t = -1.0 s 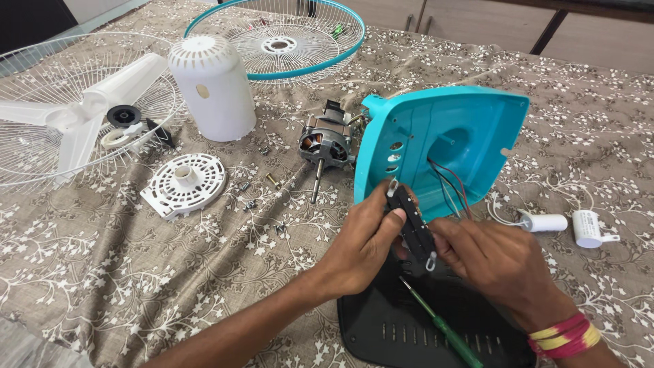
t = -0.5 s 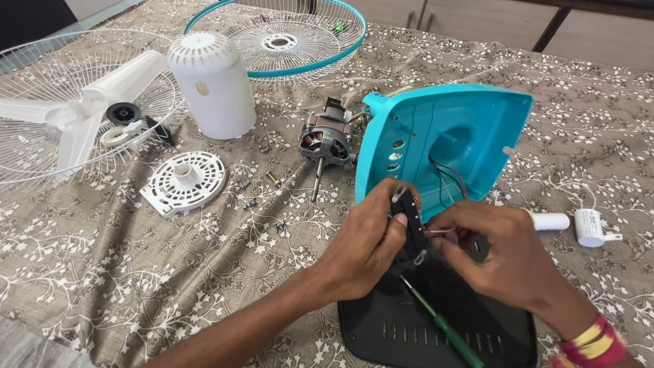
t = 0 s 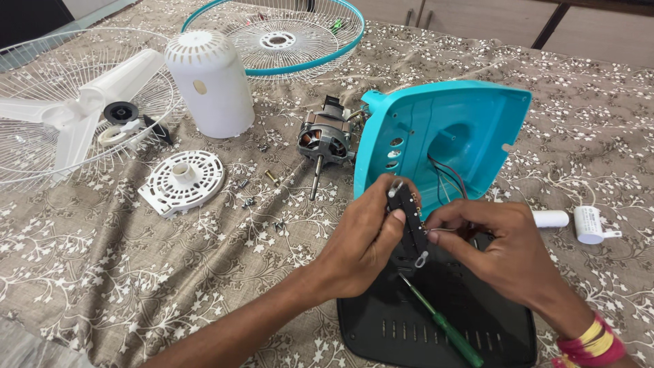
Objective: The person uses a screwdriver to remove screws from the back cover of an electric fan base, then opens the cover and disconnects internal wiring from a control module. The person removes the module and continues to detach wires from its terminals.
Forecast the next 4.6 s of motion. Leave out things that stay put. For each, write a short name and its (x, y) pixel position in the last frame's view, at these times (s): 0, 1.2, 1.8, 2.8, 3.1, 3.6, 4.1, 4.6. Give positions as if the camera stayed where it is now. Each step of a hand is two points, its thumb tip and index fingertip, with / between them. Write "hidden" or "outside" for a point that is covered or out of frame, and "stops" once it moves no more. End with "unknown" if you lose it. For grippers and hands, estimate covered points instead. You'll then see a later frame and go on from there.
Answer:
black switch control module: (409, 223) (410, 227) (405, 222) (403, 220) (401, 219) (394, 230) (382, 235) (384, 236)
thin grey wire: (442, 229) (438, 230) (433, 225) (431, 228) (429, 225) (457, 201) (457, 202) (491, 218)
left hand: (400, 211)/(409, 197) (402, 219)/(413, 198) (397, 206)/(407, 197) (390, 206)/(407, 196) (384, 201)/(409, 191) (385, 217)/(407, 210) (408, 219)/(395, 227) (410, 220)/(395, 229)
right hand: (435, 236)/(432, 227) (432, 242)/(431, 236) (433, 233)/(428, 229) (440, 229)/(430, 234) (434, 231)/(427, 226) (465, 210)/(457, 214) (464, 213)/(457, 208) (498, 181)/(464, 197)

